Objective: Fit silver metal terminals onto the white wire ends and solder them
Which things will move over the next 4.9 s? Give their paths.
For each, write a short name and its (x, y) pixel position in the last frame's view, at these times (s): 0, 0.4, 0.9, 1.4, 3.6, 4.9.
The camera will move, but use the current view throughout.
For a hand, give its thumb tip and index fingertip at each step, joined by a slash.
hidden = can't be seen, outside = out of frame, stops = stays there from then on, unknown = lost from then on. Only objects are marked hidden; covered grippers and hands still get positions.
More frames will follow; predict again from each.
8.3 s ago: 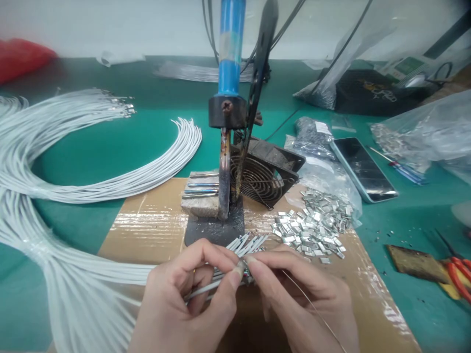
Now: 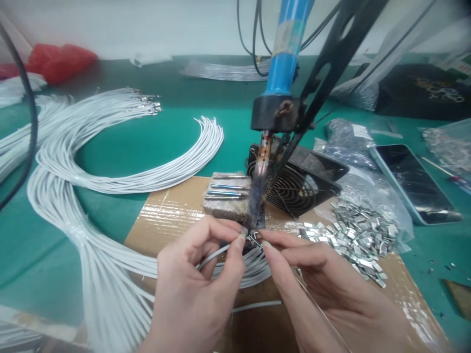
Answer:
white cable with stripped end: (215, 255) (215, 255) (215, 254) (214, 254) (255, 298) hidden
white cable with stripped end: (256, 306) (256, 306) (256, 306) (256, 306) outside (222, 304)
thin solder wire: (309, 296) (310, 302) (310, 300) (310, 299) outside (329, 339)
small silver metal terminal: (255, 236) (253, 235) (255, 235) (255, 235) (284, 282) hidden
left hand: (246, 242)/(246, 252) (244, 238)/(244, 251) (240, 237)/(247, 250) (239, 236)/(242, 250) (251, 336)/outside (251, 284)/(253, 308)
right hand: (261, 253)/(267, 268) (263, 248)/(267, 277) (264, 248)/(269, 271) (265, 250)/(267, 269) (315, 268)/(316, 275) (263, 286)/(257, 282)

